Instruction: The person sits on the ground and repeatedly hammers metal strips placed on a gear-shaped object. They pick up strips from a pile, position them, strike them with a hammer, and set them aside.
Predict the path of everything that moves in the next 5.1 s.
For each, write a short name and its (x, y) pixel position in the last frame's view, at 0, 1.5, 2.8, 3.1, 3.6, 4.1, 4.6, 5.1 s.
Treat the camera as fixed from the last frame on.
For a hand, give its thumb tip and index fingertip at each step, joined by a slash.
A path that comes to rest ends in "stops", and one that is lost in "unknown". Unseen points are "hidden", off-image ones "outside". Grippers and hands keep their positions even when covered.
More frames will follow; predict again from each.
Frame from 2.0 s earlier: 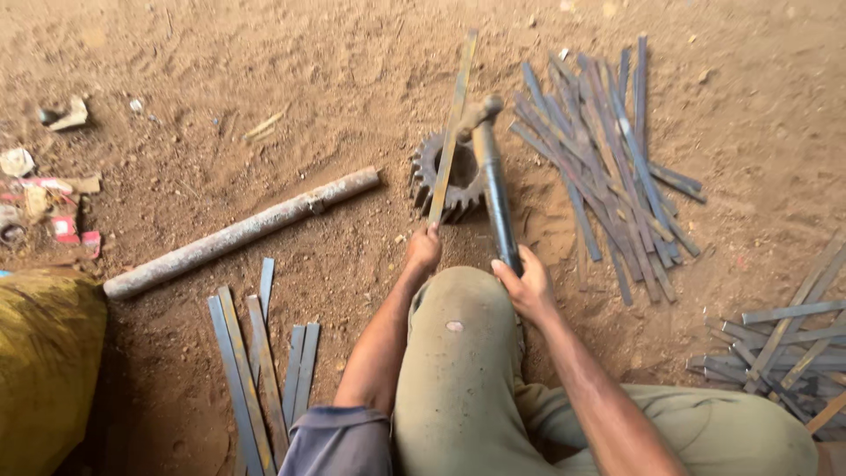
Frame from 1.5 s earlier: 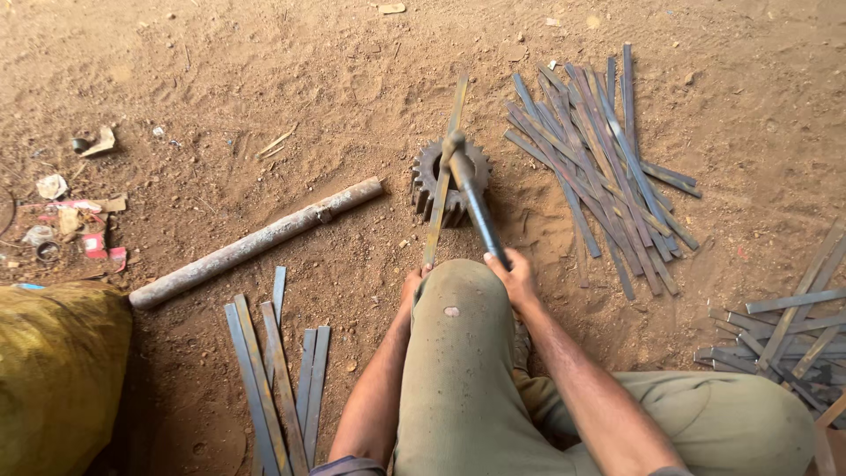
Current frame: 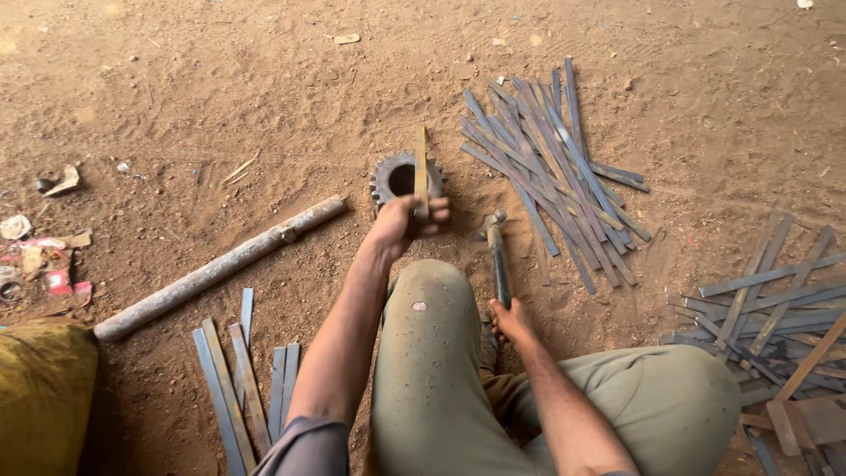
ball-peen hammer: (498, 266) (469, 219) (456, 145) (453, 187) (512, 267) (516, 268) (497, 212) (455, 189)
yellowish-gray metal strip: (422, 175) (414, 170) (397, 237) (395, 245) (410, 186) (439, 153) (424, 156) (419, 179)
left hand: (412, 198)/(432, 198) (387, 247)/(386, 255) (367, 338)/(370, 354) (361, 358)/(367, 363) (393, 240)/(403, 260) (434, 166)/(456, 180) (398, 236)/(404, 256) (402, 265)/(404, 285)
right hand: (492, 301)/(499, 303) (475, 279)/(482, 279) (475, 225)/(474, 215) (471, 244)/(475, 233) (504, 293)/(507, 296) (511, 307)/(511, 313) (489, 277)/(499, 275) (468, 255)/(475, 252)

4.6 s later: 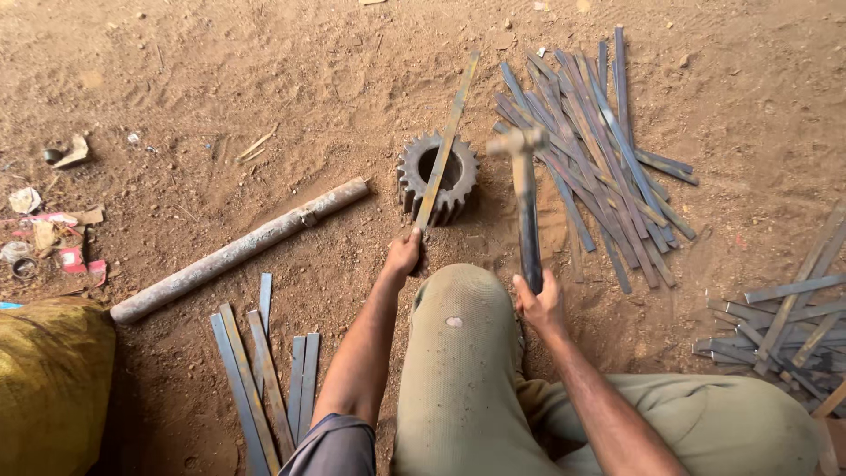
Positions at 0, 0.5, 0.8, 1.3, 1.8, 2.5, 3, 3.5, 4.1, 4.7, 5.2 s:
ball-peen hammer: (526, 209) (483, 186) (480, 191) (482, 159) (522, 232) (541, 275) (538, 272) (572, 175) (514, 178) (476, 195) (556, 253)
yellowish-gray metal strip: (447, 143) (439, 166) (430, 196) (419, 248) (421, 224) (465, 144) (440, 154) (439, 158) (430, 211) (423, 230) (440, 189)
left hand: (416, 230)/(423, 251) (419, 259)/(421, 279) (421, 291)/(420, 299) (402, 360)/(411, 365) (406, 324)/(415, 328) (465, 164)/(481, 173) (427, 184)/(436, 187) (414, 247)/(418, 276) (414, 297)/(414, 305) (404, 341)/(409, 359) (423, 269)/(417, 278)
right hand: (515, 280)/(525, 277) (495, 259)/(501, 254) (487, 260)/(496, 257) (490, 239)/(496, 227) (524, 278)/(535, 278) (532, 297)/(532, 303) (525, 299)/(523, 303) (543, 259)/(562, 246) (523, 262)/(532, 257) (484, 252)/(499, 244) (539, 295)/(550, 300)

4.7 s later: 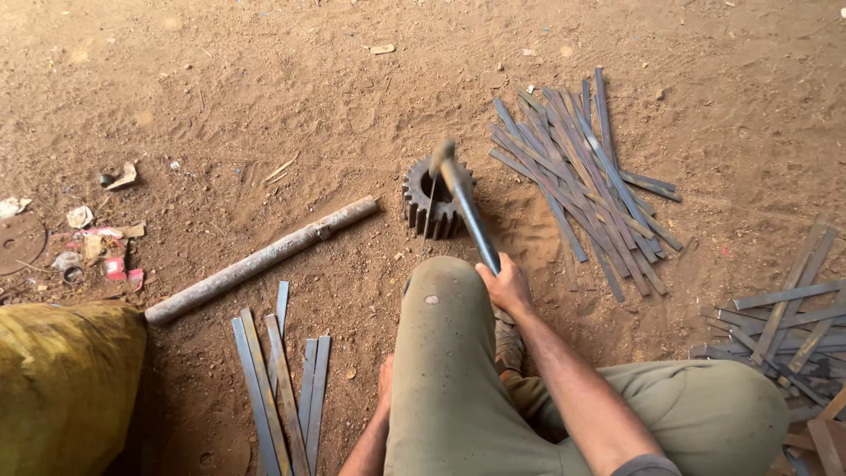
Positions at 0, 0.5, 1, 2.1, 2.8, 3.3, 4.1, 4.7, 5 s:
ball-peen hammer: (468, 212) (546, 269) (538, 279) (535, 283) (556, 196) (508, 196) (537, 281) (521, 243) (525, 148)
yellowish-gray metal strip: (424, 249) (438, 211) (425, 105) (451, 167) (440, 211) (435, 204) (468, 168) (421, 210) (416, 231)
left hand: (406, 351)/(411, 370) (423, 282)/(418, 292) (398, 150)/(427, 172) (453, 178)/(464, 185) (425, 278)/(421, 294) (419, 298)/(411, 302) (465, 175)/(482, 184) (395, 296)/(401, 314) (393, 321)/(400, 339)
right hand: (476, 261)/(489, 255) (532, 307)/(543, 314) (530, 322)/(546, 323) (526, 331)/(536, 326) (513, 257)/(520, 251) (504, 273)/(511, 269) (533, 309)/(530, 314) (517, 285)/(523, 289) (514, 241)/(544, 213)

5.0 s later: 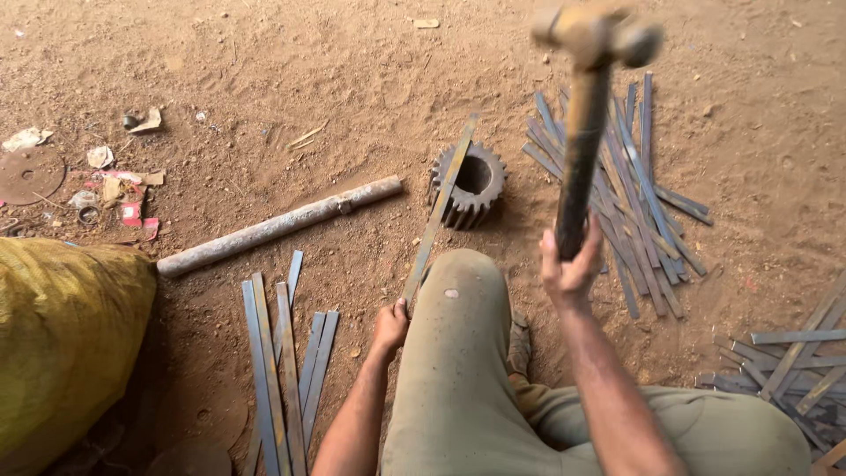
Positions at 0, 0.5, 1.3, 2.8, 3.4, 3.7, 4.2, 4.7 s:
ball-peen hammer: (582, 139) (494, 179) (569, 174) (551, 252) (471, 184) (508, 85) (523, 161) (549, 265)
yellowish-gray metal strip: (439, 210) (435, 224) (422, 245) (454, 151) (435, 179) (433, 202) (426, 228) (445, 203)
left hand: (403, 298)/(408, 318) (402, 318)/(408, 330) (399, 336)/(389, 351) (427, 230)/(433, 249) (419, 258)/(426, 275) (410, 291)/(419, 311) (409, 322)/(412, 323) (427, 273)/(415, 277)
right hand: (551, 237)/(588, 213) (509, 247)/(529, 214) (562, 246)/(582, 223) (541, 305)/(552, 300) (480, 238)/(490, 241) (503, 188)/(510, 179) (528, 220)/(535, 210) (543, 301)/(560, 283)

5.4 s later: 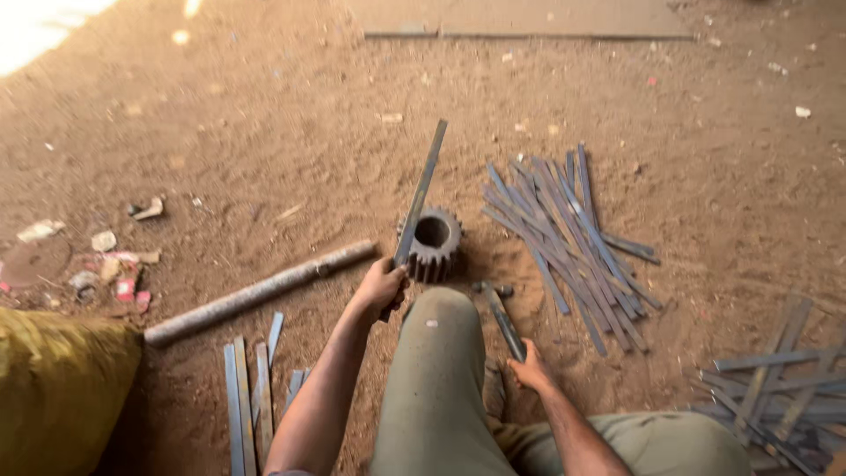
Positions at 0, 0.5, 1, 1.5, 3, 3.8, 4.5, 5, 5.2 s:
ball-peen hammer: (504, 323) (504, 329) (500, 330) (503, 329) (519, 331) (499, 298) (479, 216) (473, 252) (500, 313)
yellowish-gray metal strip: (420, 196) (432, 241) (444, 215) (437, 223) (435, 222) (436, 222) (408, 282) (407, 295) (401, 293)
left hand: (406, 266)/(405, 274) (416, 274)/(433, 277) (440, 236)/(456, 240) (430, 243)/(439, 247) (433, 256)/(441, 272) (405, 297)/(403, 298) (380, 370)/(371, 376) (360, 398)/(369, 421) (379, 387)/(372, 391)
right hand: (503, 360)/(519, 336) (506, 370)/(523, 345) (506, 379)/(519, 355) (516, 372)/(530, 363) (502, 356)/(502, 367) (492, 347)/(502, 345) (481, 286)/(494, 286) (478, 311)/(494, 304) (492, 359)/(513, 357)

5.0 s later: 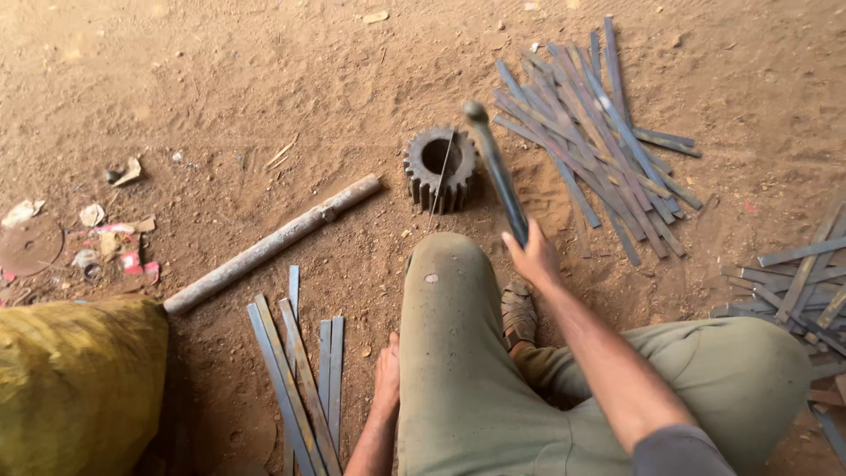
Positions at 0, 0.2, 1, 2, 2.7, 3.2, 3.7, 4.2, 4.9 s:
ball-peen hammer: (497, 176) (529, 238) (530, 258) (514, 224) (521, 230) (525, 249) (535, 242) (528, 255) (540, 254)
blue-gray metal strip: (282, 394) (282, 394) (282, 394) (279, 385) (317, 336) (422, 184) (446, 130) (453, 129) (456, 126)
left hand: (394, 337)/(406, 356) (412, 324)/(405, 329) (361, 246)/(355, 254) outside (343, 441)/(342, 447) (407, 265)/(413, 279) (444, 157)/(464, 161) (447, 139)/(462, 145) (447, 126)/(462, 131)
right hand: (507, 239)/(523, 230) (524, 285)/(545, 281) (518, 290)/(531, 288) (516, 273)/(538, 266) (514, 276)/(534, 274) (519, 299)/(539, 287) (520, 299)/(539, 282) (538, 307)/(555, 290) (534, 288)/(548, 291)

